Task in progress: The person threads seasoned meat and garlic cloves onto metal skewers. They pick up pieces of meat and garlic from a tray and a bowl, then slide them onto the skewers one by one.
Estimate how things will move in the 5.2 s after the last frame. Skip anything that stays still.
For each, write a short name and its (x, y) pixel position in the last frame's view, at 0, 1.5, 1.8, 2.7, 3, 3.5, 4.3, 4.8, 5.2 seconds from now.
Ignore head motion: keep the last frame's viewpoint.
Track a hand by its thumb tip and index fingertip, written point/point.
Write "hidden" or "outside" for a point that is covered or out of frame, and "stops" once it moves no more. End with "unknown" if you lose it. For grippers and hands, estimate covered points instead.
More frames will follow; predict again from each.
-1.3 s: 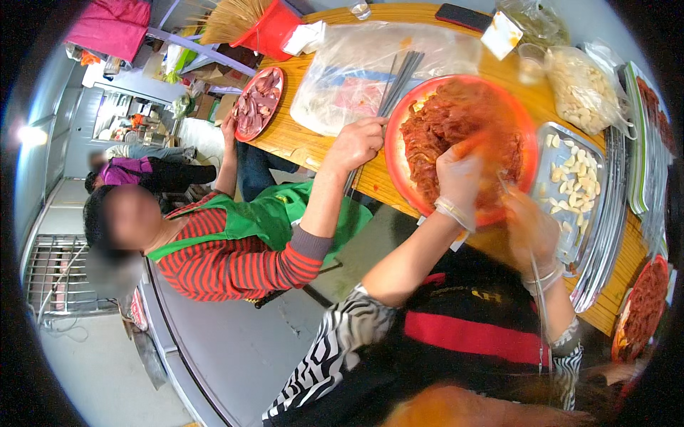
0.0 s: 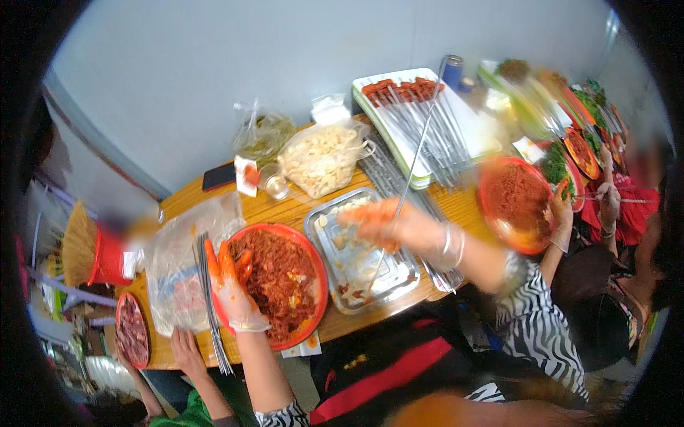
flat metal skewer: (411, 176) (214, 273) (189, 229) (173, 259) (165, 268) (164, 262) (154, 279) (158, 281) (153, 347)
stained white paper napkin: (247, 176) (247, 176) (256, 180) (190, 285) (200, 314) (184, 280) (194, 222) (190, 238) (194, 295)
left hand: (227, 257)/(212, 242) (238, 317)/(252, 308) (255, 306)/(257, 304) (240, 324)/(238, 319) (234, 326)/(230, 322) (228, 323)/(233, 320) (222, 328)/(225, 324) (217, 328)/(222, 328) (191, 362)/(193, 358)
right hand: (358, 232)/(343, 220) (195, 255)/(203, 260) (258, 172)/(246, 168) (190, 285)/(186, 282) (201, 309)/(196, 311) (191, 284)/(187, 282) (196, 226)/(195, 220) (193, 236)/(190, 235) (197, 298)/(191, 295)

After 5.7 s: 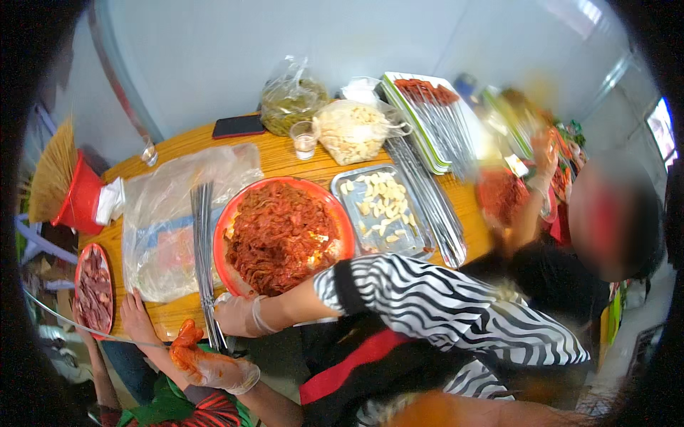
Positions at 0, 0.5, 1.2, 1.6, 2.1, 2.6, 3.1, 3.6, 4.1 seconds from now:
flat metal skewer: (91, 330) (76, 300) (131, 186) (170, 152) (208, 146) (242, 141) (271, 139) (392, 181) hidden
stained white paper napkin: (222, 302) (216, 308) (236, 307) stops
left hand: (187, 348)/(187, 329) (191, 337)/(189, 320) (235, 285)/(239, 277) (247, 254)/(254, 245) (275, 227)/(281, 222) (276, 235)/(278, 231) (315, 234)/(322, 235) (369, 238)/(369, 233) (236, 273)/(235, 267)
right hand: (233, 326)/(228, 318) (228, 330)/(225, 324) (453, 147)/(456, 138) (480, 154)/(480, 146) (490, 147)/(485, 137) unknown

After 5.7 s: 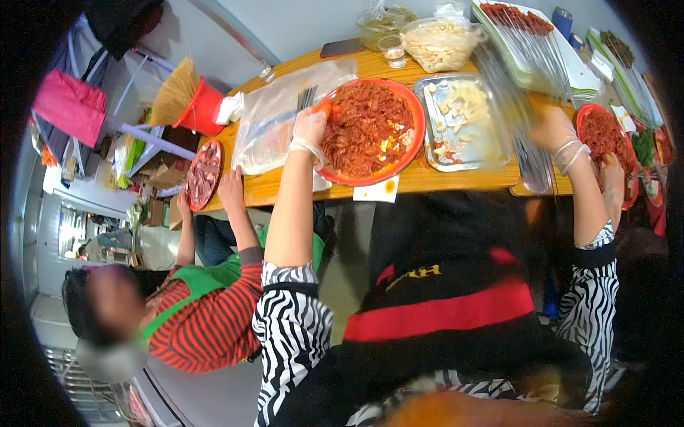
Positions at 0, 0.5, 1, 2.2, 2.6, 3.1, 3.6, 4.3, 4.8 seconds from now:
flat metal skewer: hidden (573, 60) (504, 66) (496, 100) (519, 84) (504, 57) (499, 53) (502, 45) (491, 63)
flat metal skewer: hidden (573, 92) (528, 72) (503, 110) (528, 96) (516, 65) (516, 65) (510, 60) (499, 74)
piece of red seasoned meat: hidden hidden (357, 143) (424, 136) (418, 137) (421, 136) stops
peeled garlic slice: hidden hidden hidden hidden hidden (425, 73) (425, 73) (425, 73) (420, 111)
left hand: (325, 106)/(328, 110) (330, 112)/(338, 109) (339, 115)/(352, 113) (419, 128)/(420, 122) (408, 131)/(410, 127) (411, 131)/(413, 125) (414, 131)/(417, 126) (415, 132)/(416, 124) (437, 136)/(431, 121)
right hand: (535, 124)/(538, 121) (527, 75)/(515, 86) (474, 102)/(475, 107) (488, 91)/(473, 109) (503, 77)/(491, 95) (460, 70)/(458, 76) (463, 66)/(461, 76) (469, 57)/(466, 71) (474, 63)/(468, 88)

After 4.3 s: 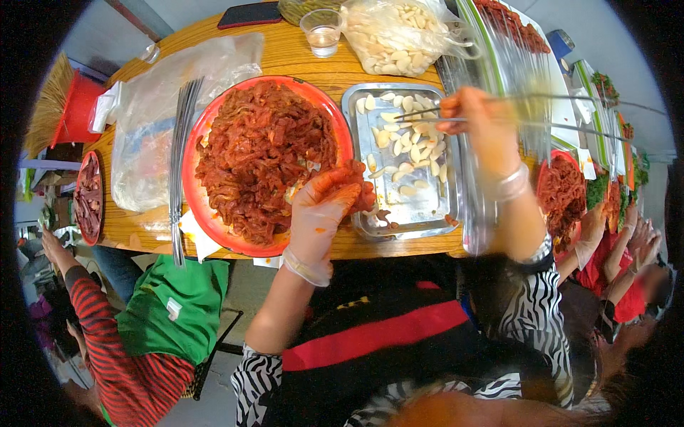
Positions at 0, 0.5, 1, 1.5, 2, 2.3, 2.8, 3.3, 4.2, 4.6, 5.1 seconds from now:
flat metal skewer: (518, 97) (514, 164) (489, 173) (483, 180) (489, 186) (477, 174) (482, 178) (489, 207) (476, 183) (490, 197) (491, 208)
flat metal skewer: (518, 122) (516, 189) (504, 193) (496, 198) (497, 204) (495, 190) (500, 195) (496, 227) (493, 199) (497, 214) (493, 225)
piece of red seasoned meat: (361, 195) (363, 199) (372, 215) (376, 212) (377, 209) (375, 208) (377, 212) (379, 209) (375, 216) (378, 216) (357, 219)
peeled garlic slice: (390, 117) (373, 196) (366, 194) (369, 185) (372, 177) (374, 171) hidden hidden hidden hidden hidden
left hand: (352, 187)/(353, 171) (384, 204)/(377, 172) (369, 205)/(372, 189) (373, 204)/(374, 184) (370, 198)/(371, 174) (374, 201)/(369, 171) (373, 206)/(372, 176) (375, 204)/(373, 175) (367, 215)/(370, 186) (371, 208)/(377, 186) (355, 197)/(363, 182)
right hand: (462, 91)/(446, 104) (490, 157)/(459, 176) (509, 159)/(471, 170) (487, 165)/(452, 179) (490, 173)/(455, 185) (499, 161)/(461, 170) (487, 166)/(460, 176) (489, 197)/(454, 201) (480, 168)/(454, 180) (493, 186)/(455, 197) (477, 205)/(445, 211)

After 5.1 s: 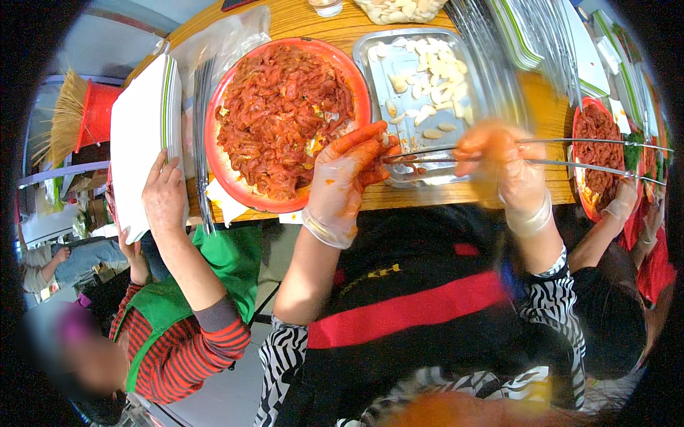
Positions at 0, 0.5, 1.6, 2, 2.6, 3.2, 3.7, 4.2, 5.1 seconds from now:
flat metal skewer: (518, 141) (506, 124) (484, 216) (484, 213) (467, 224) (445, 211) (441, 204) (547, 189) (569, 31)
flat metal skewer: (524, 161) (512, 145) (479, 211) (477, 208) (457, 214) (438, 203) (435, 193) (424, 181) (563, 22)
piece of red seasoned meat: (378, 165) (390, 158) (357, 143) (360, 141) (352, 135) (345, 128) (358, 120) (303, 94) outside
peeled garlic slice: hidden (395, 142) (359, 114) (359, 111) (347, 106) hidden hidden hidden hidden
left hand: (373, 142)/(381, 128) (382, 146)/(390, 133) (340, 120)/(349, 105) (342, 117)/(351, 103) (331, 115)/(335, 102) (329, 111)/(328, 100) (341, 114)/(339, 99) (285, 76)/(283, 65) (292, 81)/(264, 54)
right hand: (502, 136)/(469, 148) (507, 115)/(474, 136) (445, 207)/(440, 188) (444, 202)/(442, 185) (420, 198)/(412, 179) (400, 185)/(394, 170) (391, 172)/(382, 159) (465, 135)/(434, 100) (576, 33)/(568, 22)

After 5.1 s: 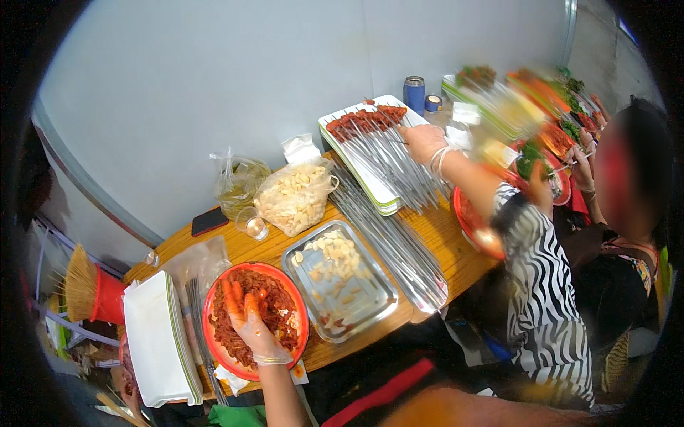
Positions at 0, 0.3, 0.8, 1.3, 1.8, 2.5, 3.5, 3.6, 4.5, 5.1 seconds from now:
flat metal skewer: (411, 146) (389, 149) hidden hidden hidden hidden hidden hidden hidden hidden
flat metal skewer: hidden hidden hidden hidden hidden (373, 279) (391, 268) (391, 269) (319, 271) (318, 263)
flat metal skewer: hidden hidden hidden hidden hidden (385, 287) (414, 283) (405, 275) (341, 275) (320, 277)
left hand: (248, 297)/(229, 281) (260, 307)/(242, 289) (267, 312)/(253, 294) (255, 323)/(244, 306) (263, 322)/(253, 304) (317, 332)/(315, 326) (246, 334)/(240, 333) (241, 328)/(235, 328) (249, 321)/(245, 309) (251, 321)/(251, 310)
right hand: (416, 142)/(408, 138) (414, 146)/(411, 144) (400, 193)/(411, 190) (401, 242)/(408, 236) (402, 247)/(408, 244) (361, 279)/(358, 291) (378, 274)/(381, 284) (380, 270)/(380, 280) (326, 254)/(317, 270) (301, 259)/(295, 277)

